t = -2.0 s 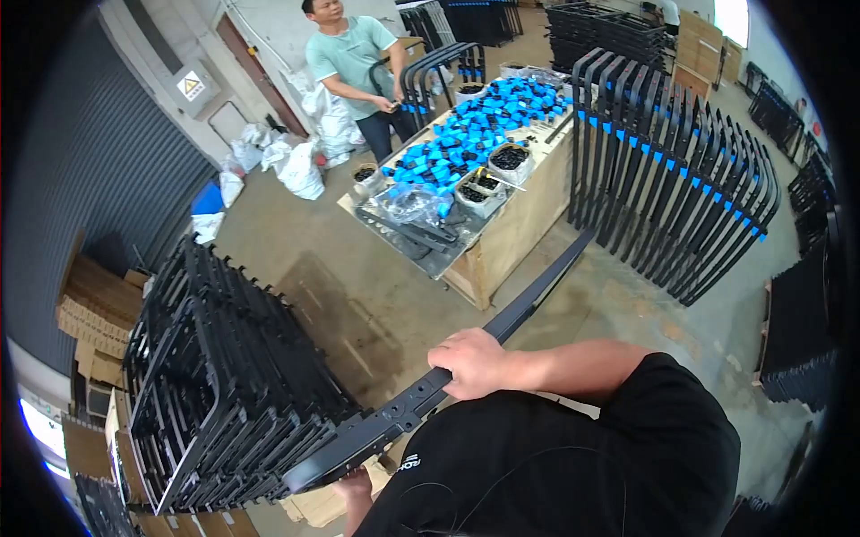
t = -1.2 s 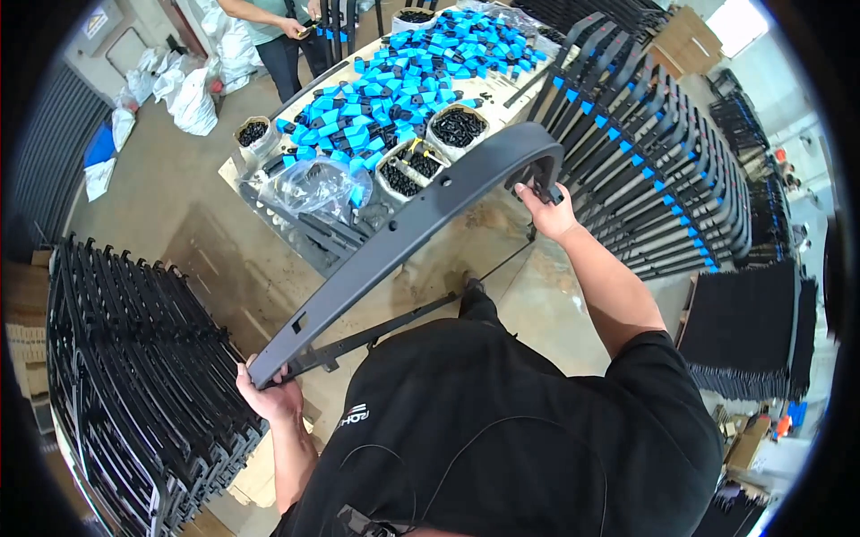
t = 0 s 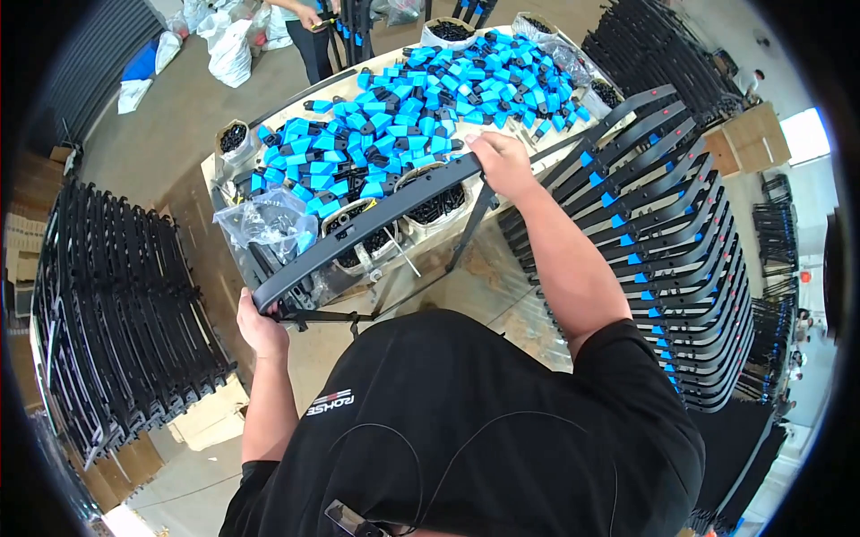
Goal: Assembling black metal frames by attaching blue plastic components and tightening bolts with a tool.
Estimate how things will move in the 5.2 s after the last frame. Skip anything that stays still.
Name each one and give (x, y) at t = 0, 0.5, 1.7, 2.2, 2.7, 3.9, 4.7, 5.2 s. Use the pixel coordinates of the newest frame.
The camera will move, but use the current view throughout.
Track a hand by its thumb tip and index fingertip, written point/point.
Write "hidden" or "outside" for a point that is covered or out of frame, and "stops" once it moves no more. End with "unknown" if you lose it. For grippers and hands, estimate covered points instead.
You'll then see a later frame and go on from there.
handful of black bolts and nuts: hidden hidden hidden hidden (445, 202) (475, 236) (508, 257) (507, 253)
left hand: (243, 289)/(261, 300) (251, 291)/(272, 301) (324, 208)/(307, 227) (331, 208)/(312, 221) (328, 208)/(312, 224) (372, 284)/(368, 289) (358, 247)/(344, 235) (362, 240)/(353, 241)
right hand: (469, 142)/(475, 156) (481, 138)/(491, 158) (428, 209)/(418, 200) (432, 204)/(429, 199) (449, 197)/(442, 196) (469, 226)/(464, 223) (501, 243)/(495, 246) (502, 240)/(497, 246)

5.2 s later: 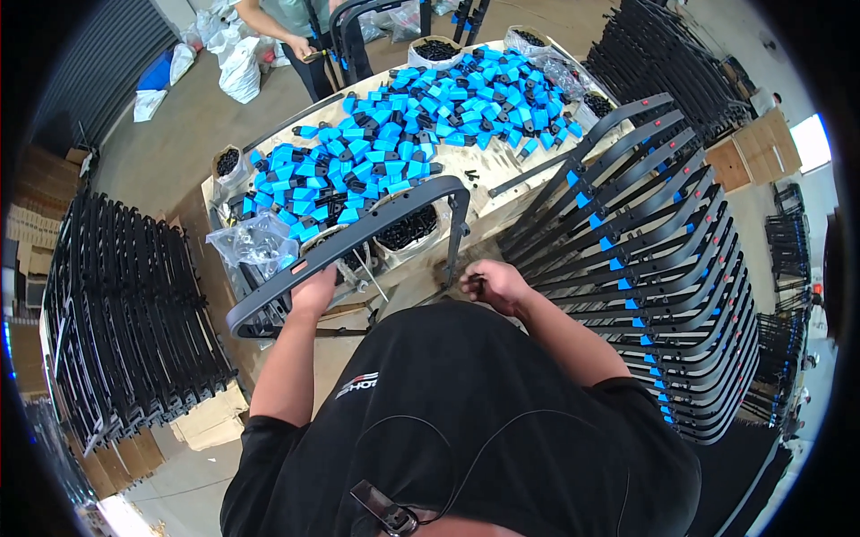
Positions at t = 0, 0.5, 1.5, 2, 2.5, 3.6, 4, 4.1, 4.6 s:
handful of black bolts and nuts: (477, 281) (421, 267) (397, 286) (398, 293) (392, 285) (529, 296) (535, 287) (532, 288) (543, 303)
left hand: (333, 266)/(327, 266) (416, 285)/(410, 262) (398, 298)/(393, 287) (391, 298)/(385, 294) (390, 300)/(385, 301) (360, 200)/(344, 174) (357, 199)/(345, 187) (357, 198)/(345, 184) (350, 190)/(336, 189)
right hand: (471, 267)/(466, 273) (423, 238)/(404, 259) (390, 262)/(377, 282) (391, 276)/(378, 283) (388, 288)/(390, 289) (530, 291)/(534, 298) (537, 283)/(538, 288) (536, 286)/(537, 290) (543, 298)/(544, 302)

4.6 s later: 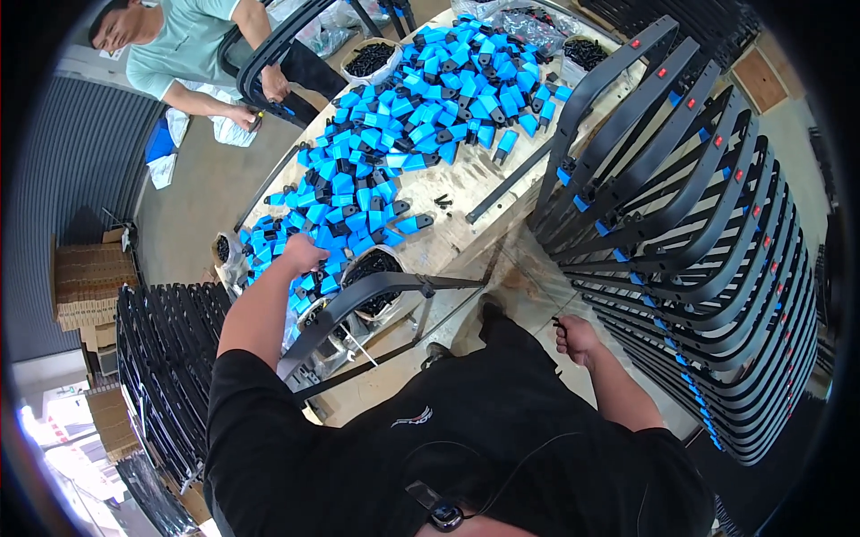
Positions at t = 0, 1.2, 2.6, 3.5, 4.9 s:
blue and black plastic end piece: hidden (337, 326) (445, 319) (440, 305) hidden
handful of black bolts and nuts: (559, 325) (525, 335) hidden (452, 293) (453, 303)
left hand: (325, 256)/(314, 256) (334, 336)/(330, 331) (450, 311)/(446, 304) (447, 304)/(443, 293) (442, 321)/(428, 305)
right hand: (559, 319)/(560, 324) (521, 326)/(525, 334) (446, 279)/(459, 294) (431, 278)/(450, 294) (436, 263)/(429, 302)

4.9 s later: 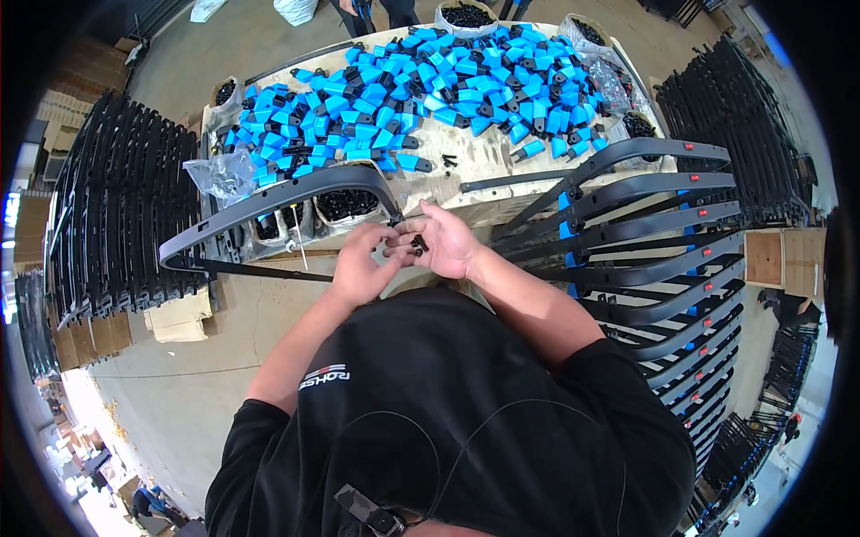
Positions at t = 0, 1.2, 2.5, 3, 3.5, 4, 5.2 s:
blue and black plastic end piece: hidden hidden hidden hidden hidden (253, 325) (239, 294)
handful of black bolts and nuts: (418, 244) hidden hidden (441, 247) (337, 272) (240, 299) hidden
left hand: (398, 255)/(393, 235) (384, 217)/(388, 230) (384, 219)/(390, 231) (320, 226)/(318, 227) (274, 216)/(266, 215) (237, 311)/(241, 297) (209, 305)/(208, 297)
right hand: (424, 201)/(397, 231) (402, 226)/(413, 223) (401, 228)/(410, 223) (428, 225)/(431, 235) (401, 270)/(405, 281) (240, 312)/(245, 315) (239, 278)/(232, 289)

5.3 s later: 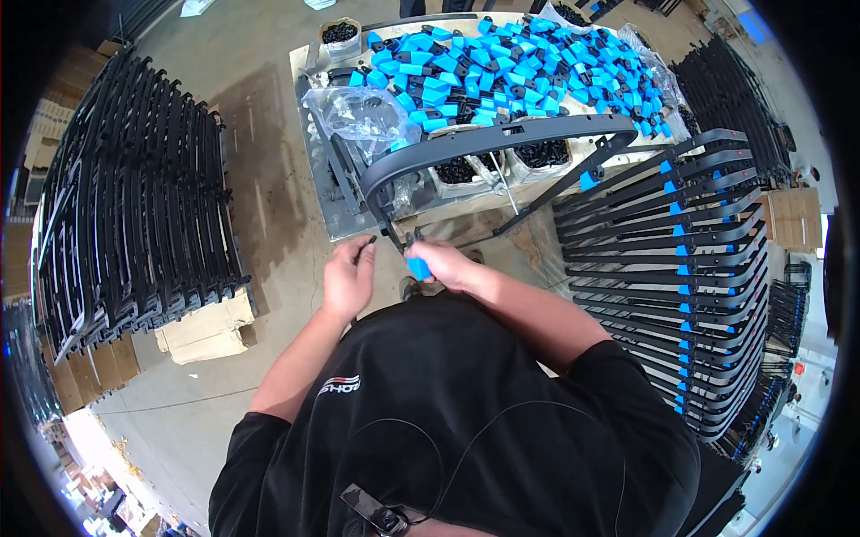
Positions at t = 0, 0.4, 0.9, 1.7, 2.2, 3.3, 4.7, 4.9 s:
blue and black plastic end piece: (418, 264) (390, 254) (387, 251) (392, 249) (392, 251) (390, 237) stops
left hand: (375, 252)/(374, 245) (362, 235)/(365, 240) (361, 230)/(365, 236) (360, 221)/(365, 231) (370, 226)/(371, 234) (405, 262)/(402, 254) unknown
right hand: (410, 251)/(409, 261) (386, 266)/(388, 250) (384, 264)/(385, 245) (385, 251)/(385, 247) (387, 248)/(387, 250) (415, 244)/(407, 252) (392, 228)/(391, 219) (388, 224)/(392, 237)

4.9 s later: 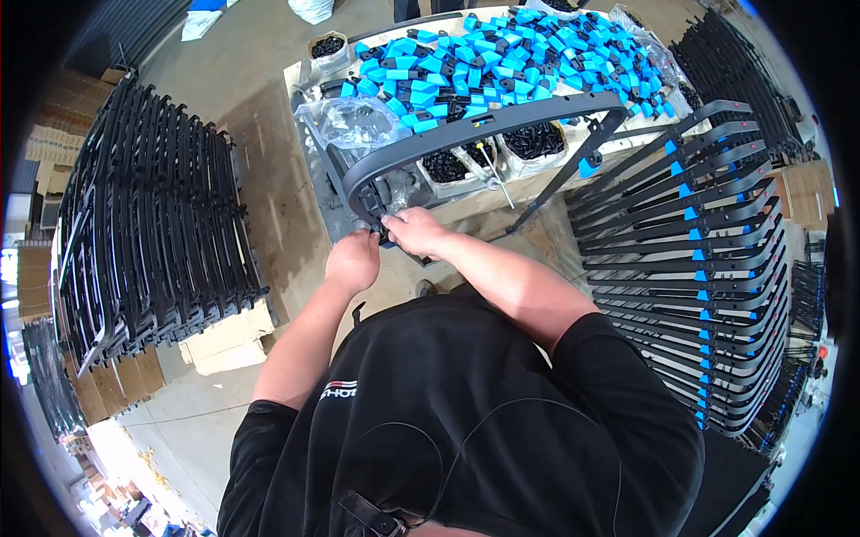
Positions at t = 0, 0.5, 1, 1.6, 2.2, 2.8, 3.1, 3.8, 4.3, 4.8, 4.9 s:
yellow and black T-handle wrench: (493, 170) (493, 170) (493, 170) (491, 179) (489, 188) (377, 237) (356, 257) (350, 250) (360, 261) stops
silver ratchet wrench: (470, 164) (470, 164) (470, 164) (491, 171) (512, 178) (505, 226) (504, 234) (488, 266) (411, 238) (403, 248) (398, 278)
left hand: (374, 235)/(367, 245) (375, 236)/(368, 239) (375, 236)/(368, 240) (377, 236)/(369, 239) (385, 247)/(375, 252) (363, 238)/(368, 238) (344, 248)/(351, 253) (348, 236)/(352, 238) (357, 231)/(355, 231) stops
right hand: (385, 226)/(391, 238) (383, 220)/(388, 227) (384, 217)/(387, 227) (473, 166)/(478, 149) (495, 189)/(497, 201) (491, 228)/(488, 237) (492, 240)/(492, 244) (476, 273)/(484, 276) (412, 246)/(420, 237) (401, 247)/(407, 245) (389, 244)/(393, 247)

